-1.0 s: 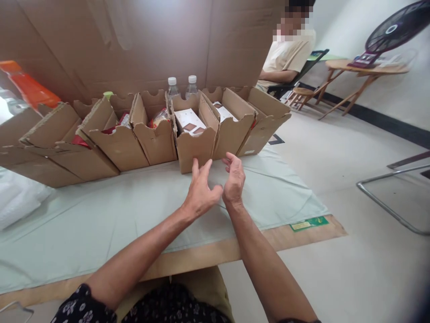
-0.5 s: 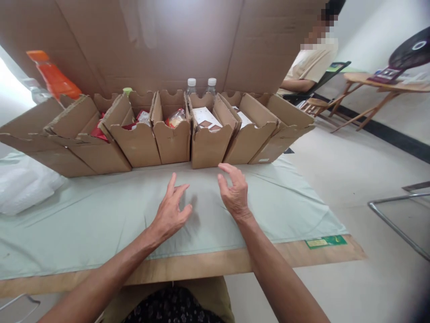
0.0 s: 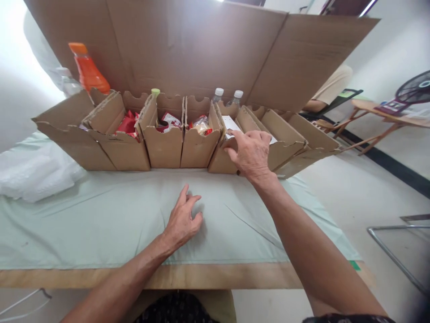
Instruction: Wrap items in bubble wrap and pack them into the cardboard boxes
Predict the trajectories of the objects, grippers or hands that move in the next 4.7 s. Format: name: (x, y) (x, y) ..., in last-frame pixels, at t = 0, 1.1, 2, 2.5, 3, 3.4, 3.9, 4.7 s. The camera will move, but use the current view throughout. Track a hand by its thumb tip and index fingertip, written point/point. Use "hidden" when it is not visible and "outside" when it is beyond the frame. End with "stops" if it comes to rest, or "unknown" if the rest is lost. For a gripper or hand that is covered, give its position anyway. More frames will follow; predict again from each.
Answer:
cardboard box with packaged pastry: (200, 135) (270, 231) (239, 173) (239, 167) stops
narrow bubble wrap strip: hidden hidden hidden hidden (27, 181) (67, 187) (161, 228) (199, 224)
left hand: (197, 214)/(201, 200) (177, 233)/(174, 203) (198, 213)/(192, 180) (188, 237)/(189, 212) (155, 253)/(163, 240) (145, 249)/(155, 243) (159, 241)/(148, 209) (151, 228)/(147, 211)
right hand: (228, 148)/(231, 136) (323, 287)/(330, 251) (247, 202)/(250, 206) (242, 219)/(244, 215) (91, 197)/(79, 194) (83, 183)/(87, 179) (169, 248)/(170, 250) (254, 240)/(236, 225)

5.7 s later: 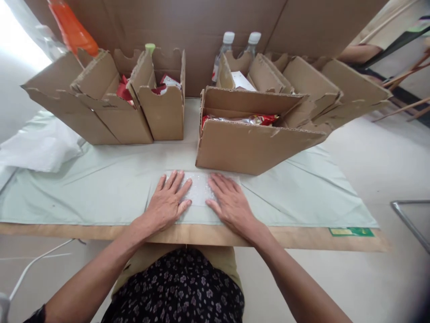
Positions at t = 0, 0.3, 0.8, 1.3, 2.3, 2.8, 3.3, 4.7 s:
cardboard box with packaged pastry: (250, 133) (250, 133) (250, 133) (250, 133) (250, 133) (250, 133) (250, 133) (244, 140)
narrow bubble wrap strip: (200, 188) (208, 190) (191, 211) (186, 208) (181, 202) (180, 203) (172, 209) hidden
left hand: (188, 196)/(191, 180) (188, 203)/(188, 182) (162, 190)/(175, 188) (182, 246)/(192, 237) (170, 215)/(173, 209) (169, 207)/(171, 201) (170, 218)/(160, 190) (211, 160)/(221, 155)
right hand: (207, 196)/(205, 179) (241, 204)/(232, 187) (206, 241)/(204, 231) (202, 236)/(195, 233) (197, 223)/(193, 217) (193, 217)/(187, 208) (189, 221)/(185, 216) unknown

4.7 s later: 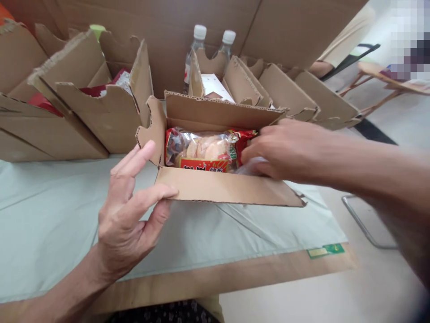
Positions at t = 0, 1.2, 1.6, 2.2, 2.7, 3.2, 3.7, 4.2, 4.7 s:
cardboard box with packaged pastry: (218, 154) (157, 108) (166, 161) (209, 165) (208, 152) (189, 120) (184, 104) (180, 84) (180, 84)
cardboard box with dark red pouch: (107, 100) (107, 100) (107, 100) (107, 100) (107, 100) (107, 100) (107, 100) (117, 98) (149, 196)

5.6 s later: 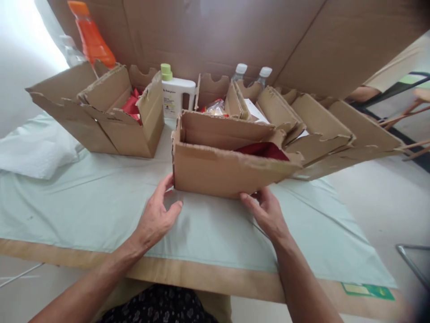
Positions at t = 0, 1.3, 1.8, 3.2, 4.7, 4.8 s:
cardboard box with dark red pouch: (228, 160) (222, 152) stops
wide bubble wrap sheet: (37, 149) (30, 155) (159, 239) (194, 258) (199, 237) (199, 237)
left hand: (180, 200)/(175, 173) (138, 237)/(149, 227) (125, 250)/(141, 223) outside (156, 276)/(167, 251) (162, 250)/(167, 247)
right hand: (240, 190)/(243, 186) (41, 151)/(37, 150) (173, 213)/(178, 210) (226, 211)/(226, 197) (243, 272)/(232, 264) (241, 257)/(234, 251)

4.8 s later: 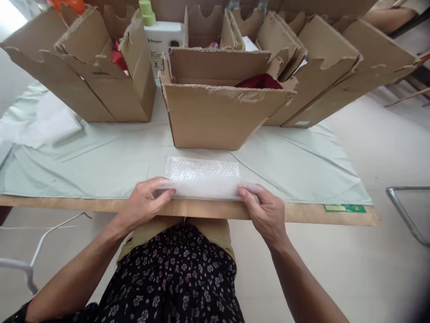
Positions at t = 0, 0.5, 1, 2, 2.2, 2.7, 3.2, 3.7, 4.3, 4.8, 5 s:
wide bubble wrap sheet: (204, 180) (204, 179) (196, 195) (198, 186) (197, 184) (200, 186) stops
left hand: (173, 189)/(177, 190) (174, 175)/(168, 170) (176, 162)/(183, 157) (182, 207)/(188, 196) (182, 206)/(188, 197) (183, 201)/(185, 205) (183, 198)/(186, 198) (185, 199)/(184, 203) (186, 197)/(187, 198) (187, 195)/(188, 190) (185, 194)/(187, 185)
right hand: (240, 188)/(234, 187) (232, 169)/(235, 162) (213, 223)/(218, 200) (218, 223)/(231, 190) (208, 204)/(207, 187) (206, 210)/(205, 193) (213, 198)/(213, 183) (212, 183)/(214, 167) (220, 184)/(220, 171) (202, 212)/(197, 201) (197, 223)/(196, 203)

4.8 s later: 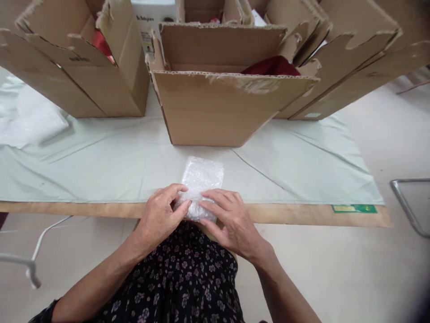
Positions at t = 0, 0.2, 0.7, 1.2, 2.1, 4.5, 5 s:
cardboard box with dark red pouch: (222, 87) (222, 87) (222, 87) (222, 87) (222, 87) (228, 94) (228, 93)
wide bubble wrap sheet: (201, 188) (200, 190) (198, 189) (200, 188) (198, 181) hidden (218, 114)
left hand: (185, 199)/(186, 193) (182, 198)/(185, 187) (179, 219)/(190, 201) (180, 208)/(189, 204) (185, 177)/(182, 161) (186, 122)/(189, 118) (187, 123)/(189, 118)
right hand: (201, 217)/(196, 205) (196, 229)/(195, 206) (204, 219)/(196, 206) (209, 213)/(200, 203) (200, 180)/(204, 174) unknown

